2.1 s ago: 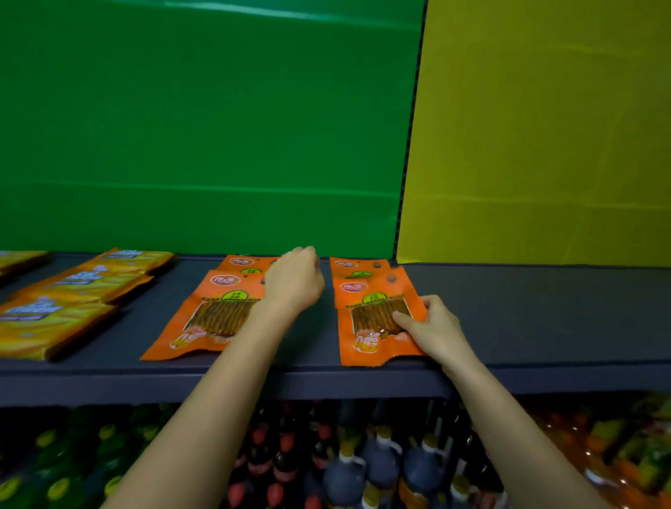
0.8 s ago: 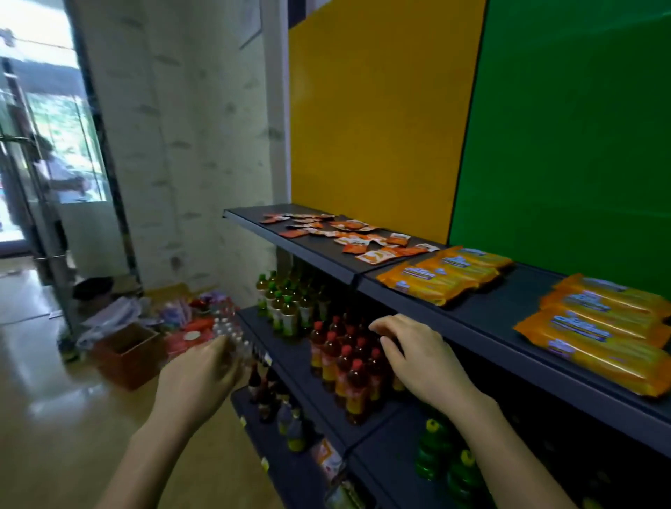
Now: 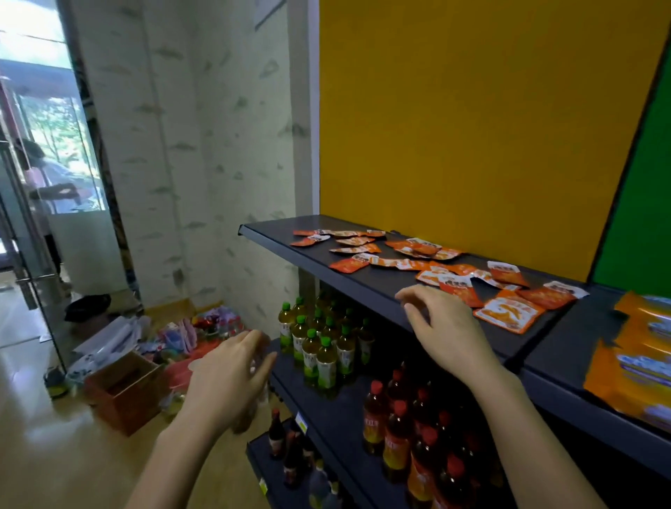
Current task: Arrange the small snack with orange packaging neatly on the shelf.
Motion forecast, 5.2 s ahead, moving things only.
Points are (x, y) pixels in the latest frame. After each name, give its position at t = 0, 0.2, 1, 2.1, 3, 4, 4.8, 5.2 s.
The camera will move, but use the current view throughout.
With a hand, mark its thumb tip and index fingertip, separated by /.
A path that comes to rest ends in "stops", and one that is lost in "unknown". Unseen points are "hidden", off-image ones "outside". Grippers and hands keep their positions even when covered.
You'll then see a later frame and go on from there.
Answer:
small orange snack packet: hidden hidden (386, 253) (397, 238) (394, 232) (392, 233) (390, 223) (408, 212)
small orange snack packet: hidden hidden (438, 254) (476, 266) (437, 270) (449, 256) (458, 214) (532, 265)
small orange snack packet: hidden hidden (444, 280) (444, 280) (446, 293) hidden (450, 207) (538, 246)
left hand: (280, 347)/(274, 337) (288, 290)/(284, 286) (379, 240)/(378, 239) (408, 239)/(404, 232) (402, 228)/(399, 227) (400, 229)/(397, 229) (400, 221)/(397, 219) (425, 205)/(424, 200)
right hand: (405, 299)/(391, 292) (393, 260)/(385, 254) (443, 246)/(439, 245) (459, 265)/(487, 251) (418, 262)/(453, 259) (435, 244)/(458, 252) (449, 196)/(471, 198) (533, 236)/(543, 234)

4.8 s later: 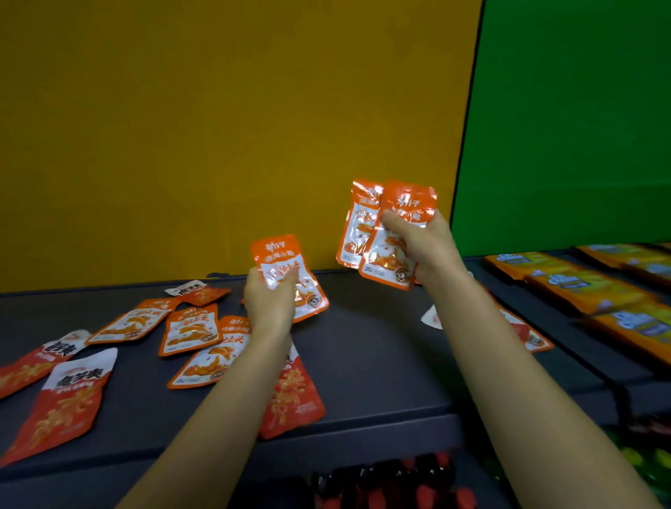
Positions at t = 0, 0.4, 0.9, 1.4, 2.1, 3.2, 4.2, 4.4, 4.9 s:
small orange snack packet: (289, 277) (423, 260) outside outside outside outside outside outside outside
small orange snack packet: (398, 235) (642, 286) outside outside outside outside outside stops
small orange snack packet: (359, 225) (573, 257) outside outside outside outside outside outside outside
left hand: (294, 266)/(283, 263) (417, 239)/(414, 231) outside outside outside outside outside outside outside
right hand: (381, 213)/(396, 210) (622, 252)/(620, 247) outside outside outside outside outside outside outside

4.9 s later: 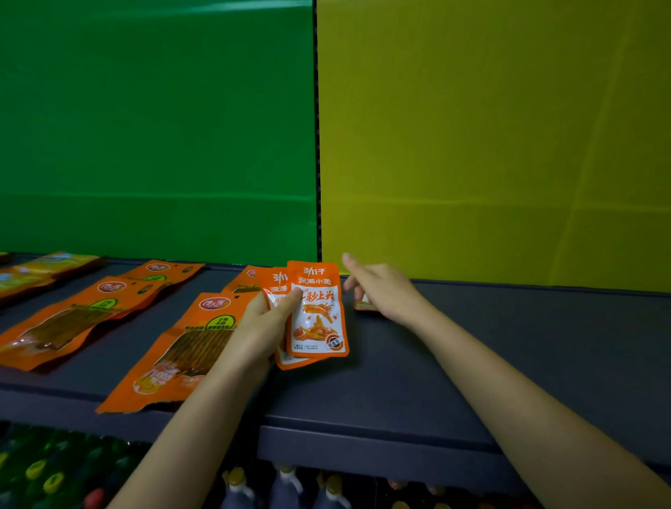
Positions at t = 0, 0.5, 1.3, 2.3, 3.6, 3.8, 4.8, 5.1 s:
small orange snack packet: (275, 306) (304, 303) (318, 335) (409, 281) (497, 300) (497, 300) hidden hidden
small orange snack packet: (317, 310) (379, 321) (379, 331) (379, 331) (379, 331) (379, 331) hidden hidden
small orange snack packet: (288, 355) (294, 306) (335, 337) (372, 381) (372, 381) (372, 381) hidden hidden
left hand: (302, 285)/(302, 290) (292, 272)/(299, 283) (341, 304)/(337, 305) (398, 277)/(399, 277) (436, 282)/(424, 281) (323, 328)/(315, 328) outside outside
right hand: (342, 254)/(345, 294) (380, 303)/(402, 329) (351, 299)/(366, 342) (433, 341)/(482, 380) (550, 331)/(564, 348) (461, 346)/(467, 355) outside outside

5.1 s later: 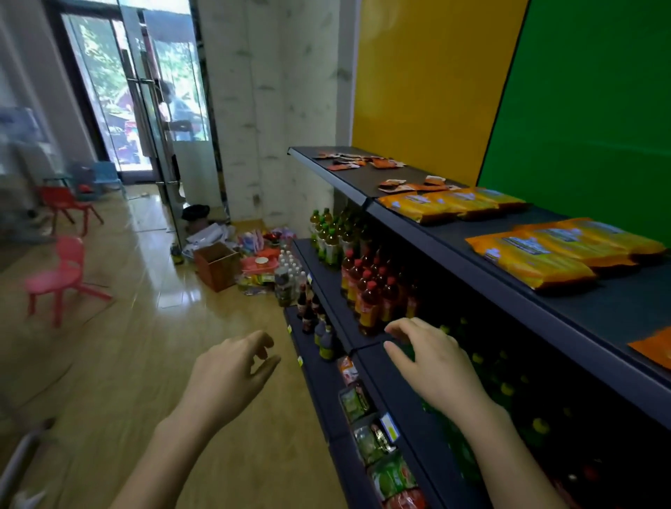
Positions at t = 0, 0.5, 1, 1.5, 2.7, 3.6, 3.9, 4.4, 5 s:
small orange snack packet: hidden hidden (343, 151) (343, 151) (359, 162) (355, 142) (356, 165) (354, 157) (369, 150)
small orange snack packet: hidden hidden (346, 155) (346, 155) (347, 155) (366, 141) (372, 154) (373, 153) (404, 179)
small orange snack packet: hidden hidden (346, 163) (346, 163) (346, 163) (346, 163) (346, 163) (345, 161) (359, 154)
left hand: (286, 349)/(281, 334) (245, 257)/(242, 255) (237, 197)/(236, 196) (272, 174)/(272, 174) (358, 154)/(359, 150) (352, 138)/(348, 138) (353, 159)/(350, 159) (353, 154)/(354, 152) (367, 144)/(368, 143)
right hand: (383, 333)/(380, 321) (307, 249)/(307, 243) (282, 191)/(285, 190) (300, 158)/(302, 156) (349, 149)/(352, 153) (368, 137)/(367, 138) (371, 150)/(374, 150) (376, 149)/(374, 147) (396, 181)/(406, 178)

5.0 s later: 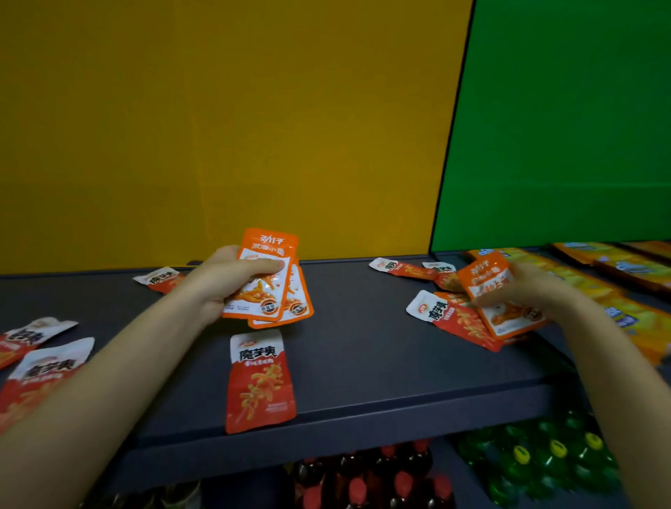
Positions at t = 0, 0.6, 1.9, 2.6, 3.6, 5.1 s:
small orange snack packet: (261, 275) (265, 279) (249, 274) (225, 266) (275, 280) (318, 225)
small orange snack packet: (501, 296) (477, 295) (311, 271) (330, 256) (335, 272) (461, 254)
small orange snack packet: (290, 299) (296, 303) (270, 282) (244, 277) (267, 301) (337, 238)
small orange snack packet: (493, 320) (495, 321) (319, 304) (335, 299) (339, 307) (436, 303)
small orange snack packet: hidden hidden hidden (280, 287) hidden (307, 269)
left hand: (284, 266)/(279, 263) (289, 267)/(279, 266) (262, 269)/(253, 265) (240, 262)/(229, 261) (290, 270)/(287, 267) (332, 218)/(330, 215)
right hand: (473, 307)/(483, 292) (450, 303)/(466, 280) (294, 273)/(298, 270) (316, 257)/(318, 254) (319, 272)/(322, 271) (445, 250)/(444, 245)

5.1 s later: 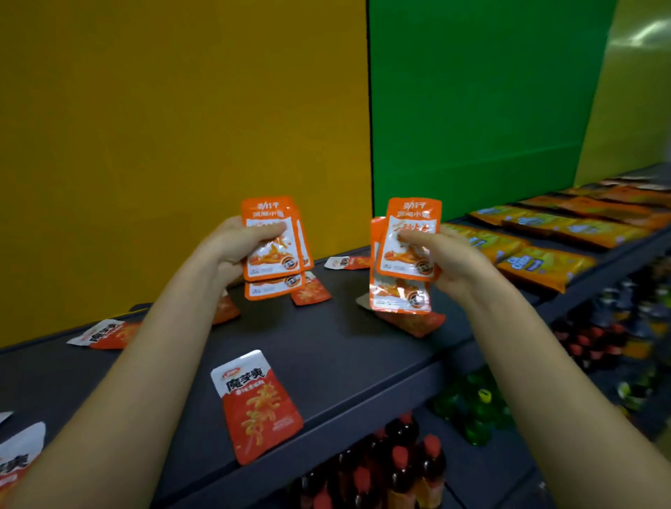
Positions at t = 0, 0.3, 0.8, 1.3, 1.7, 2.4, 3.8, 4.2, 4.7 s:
small orange snack packet: (272, 238) (450, 194) outside outside outside outside outside outside outside
small orange snack packet: (410, 238) (589, 232) outside outside outside outside outside (664, 181) outside
small orange snack packet: (297, 247) (481, 203) outside outside outside hidden outside outside outside
small orange snack packet: (398, 285) (555, 265) outside outside outside outside outside outside outside
small orange snack packet: (275, 283) (458, 243) outside outside outside outside outside outside outside
left hand: (286, 229)/(284, 226) (466, 184)/(466, 186) outside outside outside outside outside outside outside
right hand: (396, 237)/(394, 233) (575, 223)/(577, 224) outside outside outside outside outside (670, 174)/(665, 182) outside

